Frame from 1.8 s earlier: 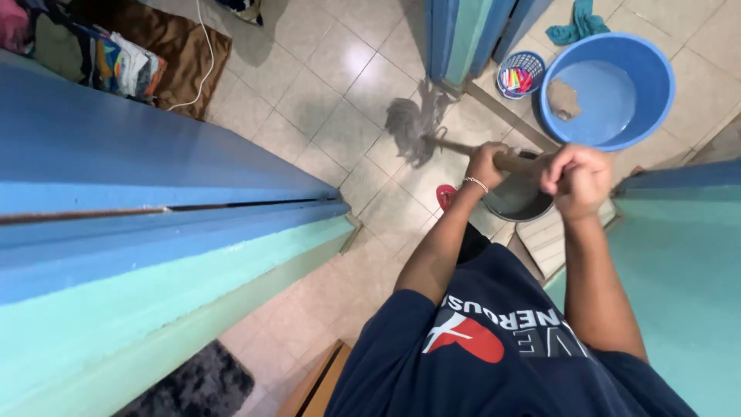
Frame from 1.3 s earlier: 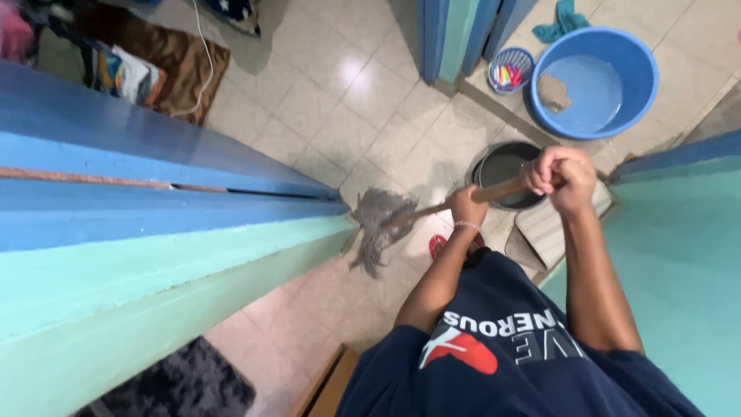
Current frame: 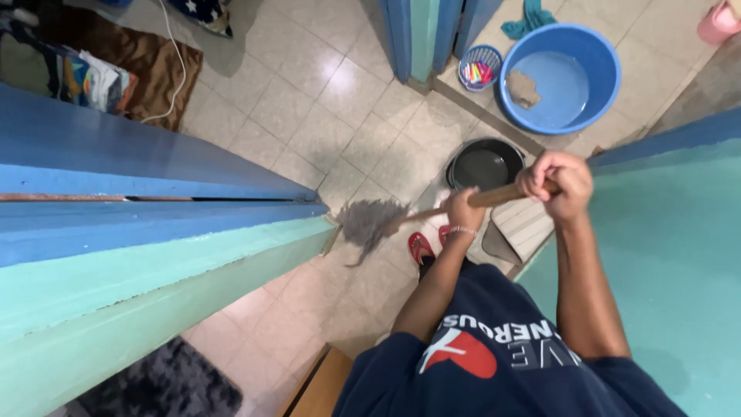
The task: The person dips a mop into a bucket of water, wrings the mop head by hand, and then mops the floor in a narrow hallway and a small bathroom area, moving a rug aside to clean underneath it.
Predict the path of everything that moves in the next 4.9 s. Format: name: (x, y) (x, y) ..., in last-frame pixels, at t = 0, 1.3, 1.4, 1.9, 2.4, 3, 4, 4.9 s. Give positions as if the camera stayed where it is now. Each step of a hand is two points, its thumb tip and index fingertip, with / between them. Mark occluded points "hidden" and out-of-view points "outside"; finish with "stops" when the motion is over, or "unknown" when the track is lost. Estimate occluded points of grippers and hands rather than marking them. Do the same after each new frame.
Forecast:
string mop with wooden handle: (401, 221) (417, 198) (411, 178) (407, 165) (375, 204) (351, 221) (393, 202) (393, 202)
left hand: (480, 190)/(478, 194) (476, 170)/(474, 182) (467, 167)/(462, 176) (459, 159)/(451, 160) (344, 174)/(334, 177) (286, 214)/(285, 229) (507, 104)/(508, 106) (508, 58)/(509, 56)
right hand: (552, 171)/(541, 179) (541, 172)/(532, 188) (519, 192)/(511, 205) (486, 154)/(478, 173) (367, 198)/(359, 185) (359, 198)/(351, 188) (565, 104)/(554, 106) (547, 76)/(532, 86)

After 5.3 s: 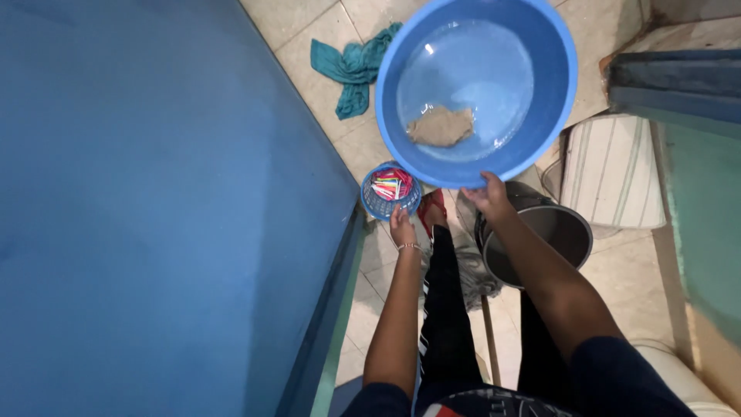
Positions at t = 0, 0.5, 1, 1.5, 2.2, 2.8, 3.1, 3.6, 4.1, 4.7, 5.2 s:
large blue plastic basin: (476, 88) (433, 18) outside outside stops
small blue basket of clothes pegs: (391, 191) (393, 189) (392, 190) (394, 192) (394, 192) (394, 192) (394, 192) (394, 192) (383, 187) (432, 232) (450, 314)
black bucket: (536, 241) (536, 241) (536, 241) (536, 241) (535, 241) (541, 205) (505, 118) (470, 67) stops
left hand: (404, 208)/(399, 201) (413, 194)/(408, 186) (406, 180)/(407, 172) (474, 204)/(467, 204) (496, 247)/(485, 237) (468, 221)/(458, 208) (427, 141)/(428, 135) (365, 152)/(372, 154) (395, 195)/(398, 194) (430, 262)/(436, 260) (440, 389)/(465, 366)
right hand: (480, 163)/(474, 161) (464, 68)/(462, 64) outside (581, 171)/(585, 163) (586, 231)/(592, 224) (602, 166)/(606, 179) (575, 75)/(579, 91) (571, 50)/(571, 47) (477, 189)/(465, 190) (467, 249)/(470, 227) (504, 348)/(491, 338)

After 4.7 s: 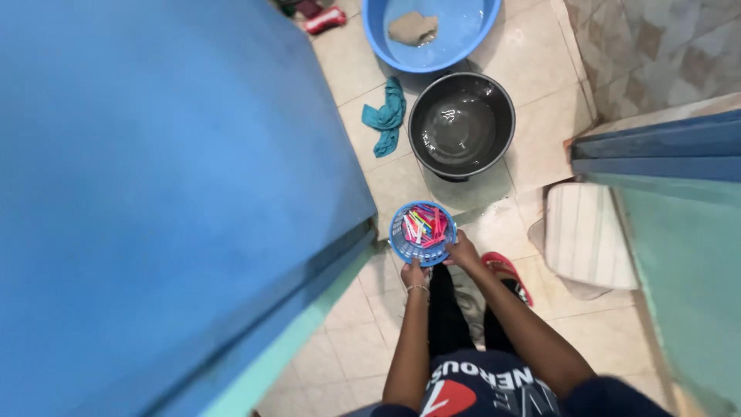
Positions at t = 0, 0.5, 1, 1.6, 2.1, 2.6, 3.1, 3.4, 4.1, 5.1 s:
small blue basket of clothes pegs: (421, 232) (420, 277) (364, 340) (306, 349) (286, 313) (301, 262) (294, 222) (294, 222) hidden hidden
left hand: (415, 246)/(420, 248) (401, 322)/(423, 311) outside/(354, 386) outside/(291, 415) (307, 402)/(310, 375) (316, 381)/(317, 361) (328, 386)/(329, 364) (317, 406)/(320, 379) (365, 371)/(381, 344) (486, 287)/(507, 284)
right hand: (444, 242)/(449, 230) (449, 290)/(443, 286) (395, 377)/(395, 361) (299, 379)/(306, 379) (251, 357)/(255, 351) (262, 299)/(263, 298) (308, 314)/(307, 317) (335, 342)/(333, 345) (440, 331)/(434, 330) (611, 290)/(617, 283)

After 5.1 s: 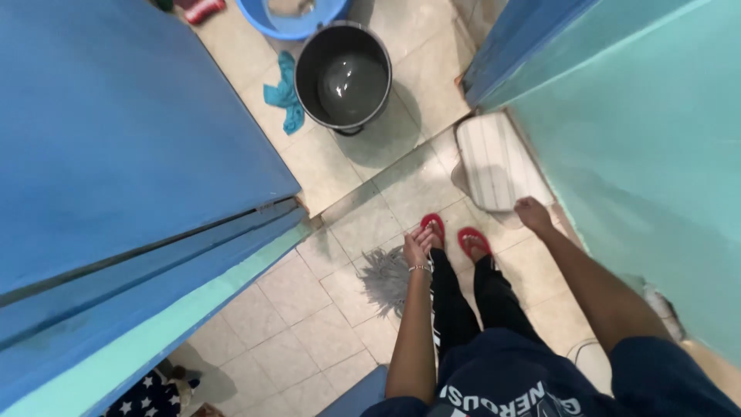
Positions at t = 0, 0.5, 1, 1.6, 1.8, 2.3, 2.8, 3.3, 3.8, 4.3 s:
black bucket: (343, 78) (343, 78) (330, 73) (317, 64) (314, 71) (307, 42) (307, 42) (307, 42) (307, 42) hidden
cream striped floor mat: (500, 162) (500, 162) (500, 162) (500, 162) (491, 160) (495, 181) (472, 222) (404, 207) (294, 77) (282, 14)
left hand: (401, 227)/(422, 221) (361, 143)/(336, 150) (364, 97)/(350, 83) (348, 75)/(343, 64) (347, 75)/(326, 61) (426, 184)/(405, 164) (425, 228)/(438, 231) (335, 255)/(345, 249) (198, 129)/(199, 125) (259, 93)/(248, 88)
right hand: (507, 199)/(512, 192) (398, 118)/(411, 104) (372, 76)/(375, 65) (434, 133)/(442, 135) (470, 135)/(469, 116) (469, 177)/(465, 172) (485, 230)/(490, 222) (426, 213)/(422, 202) outside (361, 37)/(346, 26)

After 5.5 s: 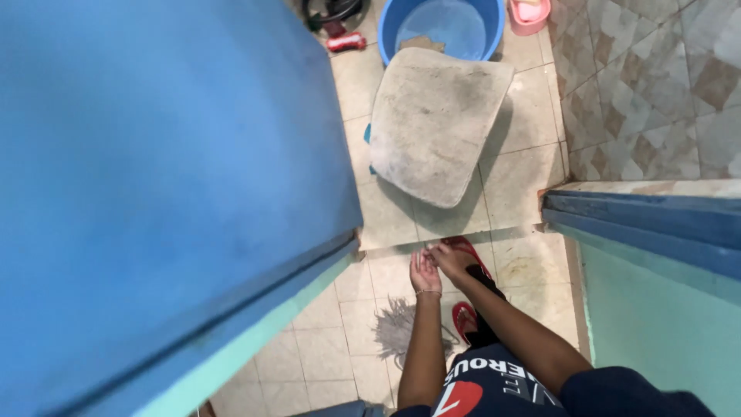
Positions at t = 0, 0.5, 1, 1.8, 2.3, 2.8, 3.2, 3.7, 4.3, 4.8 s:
string mop with wooden handle: (398, 331) (398, 331) (398, 331) (398, 331) outside outside outside outside outside outside
left hand: (408, 251)/(415, 243) (375, 385)/(377, 361) outside outside outside outside outside outside outside outside
right hand: (428, 244)/(423, 247) (410, 357)/(401, 364) outside outside outside outside outside outside outside outside

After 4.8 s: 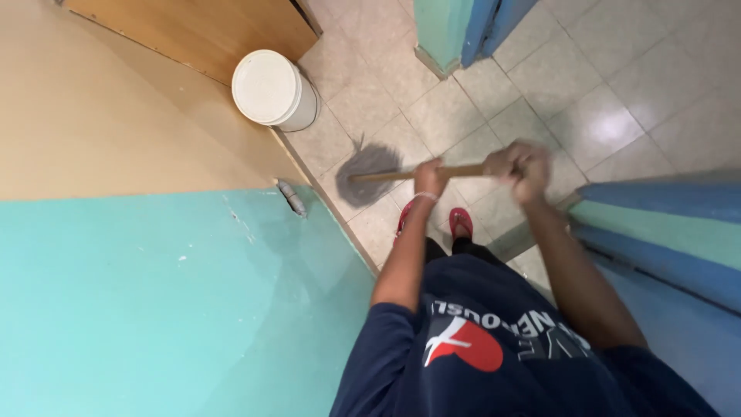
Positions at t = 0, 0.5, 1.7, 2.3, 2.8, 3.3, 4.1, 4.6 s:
string mop with wooden handle: (387, 176) (356, 192) (391, 239) (498, 167) (424, 277) (506, 206) (455, 270) (519, 201)
left hand: (446, 168)/(443, 164) (400, 190)/(396, 195) (456, 256)/(454, 262) (591, 222)/(581, 221) (509, 294)/(505, 290) (595, 265)/(589, 268) (551, 297)/(545, 300) (627, 277)/(629, 270)
right hand: (533, 150)/(508, 170) (437, 188)/(437, 202) (523, 326)/(531, 336) (684, 294)/(690, 310) (620, 348)/(618, 361) (730, 396)/(737, 409) (696, 366)/(694, 383) outside

